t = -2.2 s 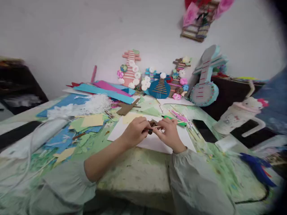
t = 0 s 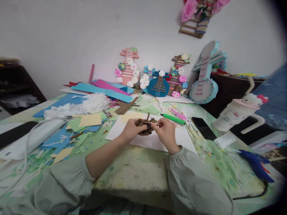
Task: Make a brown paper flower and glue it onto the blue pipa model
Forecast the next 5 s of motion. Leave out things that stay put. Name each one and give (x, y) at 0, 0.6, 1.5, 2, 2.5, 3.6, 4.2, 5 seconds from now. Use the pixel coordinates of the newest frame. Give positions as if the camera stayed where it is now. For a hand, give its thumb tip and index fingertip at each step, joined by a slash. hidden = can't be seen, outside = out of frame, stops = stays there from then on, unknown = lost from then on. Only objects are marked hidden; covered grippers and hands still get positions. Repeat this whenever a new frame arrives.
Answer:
brown paper flower: (145, 127) (145, 127) (148, 129) (147, 131) (147, 131) (150, 132) (150, 133) (150, 135)
left hand: (150, 126)/(150, 125) (148, 126)/(149, 125) (148, 132)/(151, 122) (147, 133)/(149, 126) (146, 134)/(149, 122) (146, 128)/(151, 125) (147, 129)/(148, 131) (148, 133)/(150, 136)

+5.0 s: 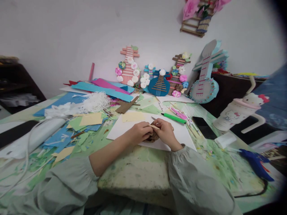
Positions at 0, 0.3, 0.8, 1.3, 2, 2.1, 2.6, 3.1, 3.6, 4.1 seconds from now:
left hand: (149, 133)/(151, 136) (153, 136)/(152, 136) (148, 130)/(147, 128) (147, 128)/(143, 127) (148, 126)/(150, 126) (148, 125)/(150, 125) (151, 127)/(151, 126) (150, 125)/(150, 124) (149, 125)/(150, 124) (150, 128)/(151, 126)
right hand: (153, 126)/(153, 127) (153, 125)/(153, 125) (152, 126)/(151, 126) (153, 128)/(152, 127) (153, 129)/(151, 128) (154, 128)/(151, 124) (153, 125)/(151, 123) (154, 124)/(146, 121) (153, 123)/(151, 122) (151, 124)/(155, 129)

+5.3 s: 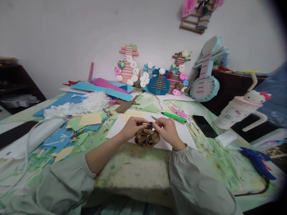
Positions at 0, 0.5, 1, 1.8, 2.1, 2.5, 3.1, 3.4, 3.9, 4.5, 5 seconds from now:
brown paper flower: (147, 136) (146, 137) (148, 136) (147, 133) (147, 131) (148, 131) (147, 133) (145, 133) (147, 124) (145, 127) (144, 127)
thin wooden skewer: (161, 125) (161, 126) (163, 124) (165, 122) (163, 123) (165, 122) (166, 121) (165, 121) (165, 123) (162, 122) (157, 119)
left hand: (151, 127)/(152, 125) (149, 127)/(151, 126) (149, 129)/(152, 124) (150, 125)/(149, 123) (149, 125)/(150, 124) (146, 127)/(151, 123) (149, 128)/(151, 127) (146, 127)/(149, 128) (147, 125)/(147, 126) (144, 128)/(144, 129) (142, 127)/(143, 127)
right hand: (152, 122)/(156, 129) (151, 124)/(155, 130) (152, 124)/(155, 127) (152, 124)/(154, 124) (152, 123)/(155, 127) (150, 124)/(154, 127) (151, 124)/(154, 127) (150, 125)/(152, 126) (150, 124)/(155, 126) (148, 125)/(153, 127) (157, 117)/(163, 108)

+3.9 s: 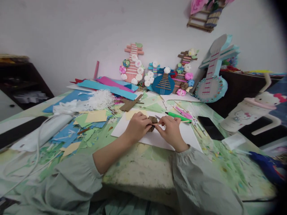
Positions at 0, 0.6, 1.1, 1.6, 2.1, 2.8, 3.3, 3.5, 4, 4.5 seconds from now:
brown paper flower: (152, 123) (150, 127) (148, 126) (148, 123) (151, 122) (154, 119) (154, 117) (155, 118) (149, 121) (154, 129)
thin wooden skewer: (170, 123) (167, 122) (162, 119) (165, 123) (170, 130) (171, 129) (171, 128) (171, 129) (173, 128) (168, 122)
left hand: (152, 125)/(151, 126) (148, 127)/(148, 129) (146, 127)/(147, 126) (144, 124)/(146, 125) (149, 125)/(148, 128) (148, 122)/(149, 122) (150, 123)/(152, 123) (152, 123)/(151, 123) (145, 120)/(146, 121) (152, 125)/(151, 125)
right hand: (154, 123)/(159, 126) (153, 124)/(158, 127) (163, 117)/(169, 108) (162, 118)/(166, 125) (152, 127)/(158, 132) (156, 124)/(162, 131) (156, 123)/(161, 129) (156, 124)/(161, 130) (160, 124)/(164, 128) (159, 124)/(157, 120)

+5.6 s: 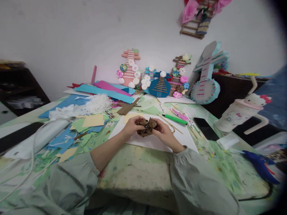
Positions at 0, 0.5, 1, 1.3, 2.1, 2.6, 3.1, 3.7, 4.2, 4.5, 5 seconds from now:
brown paper flower: (147, 127) (146, 130) (145, 135) (145, 136) (145, 136) (145, 136) (146, 135) (147, 130) stops
left hand: (146, 128)/(146, 122) (144, 128)/(148, 122) (143, 131)/(148, 129) (143, 131)/(148, 129) (143, 134)/(146, 131) (147, 135)/(143, 136) (145, 133)/(145, 132) (144, 132)/(149, 125) (144, 129)/(148, 124) (145, 133)/(150, 126) (146, 133)/(149, 127)
right hand: (152, 130)/(149, 120) (155, 130)/(149, 122) (153, 138)/(151, 133) (151, 142)/(152, 135) (153, 139)/(155, 136) (151, 136)/(153, 138) (153, 133)/(154, 135) (155, 129)/(155, 127) (156, 127)/(153, 124) (156, 126)/(155, 126) (156, 129)/(152, 126)

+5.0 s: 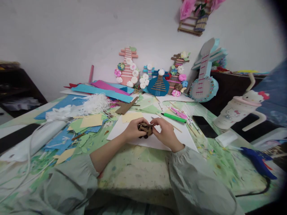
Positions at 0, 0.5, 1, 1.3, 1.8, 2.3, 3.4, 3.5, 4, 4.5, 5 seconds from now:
left hand: (144, 132)/(148, 126) (145, 129)/(146, 124) (148, 128)/(147, 123) (149, 128)/(148, 124) (146, 127)/(147, 125) (144, 126)/(146, 123) (142, 124)/(146, 121) (141, 124)/(145, 121) (148, 129)/(149, 121) stops
right hand: (155, 127)/(151, 125) (155, 126)/(152, 126) (153, 127)/(151, 120) (155, 128)/(151, 123) (155, 129)/(150, 122) (155, 128)/(150, 122) (151, 127)/(149, 118) (150, 128)/(150, 117) (156, 130)/(151, 118) (157, 125)/(151, 118) (155, 124)/(150, 121)

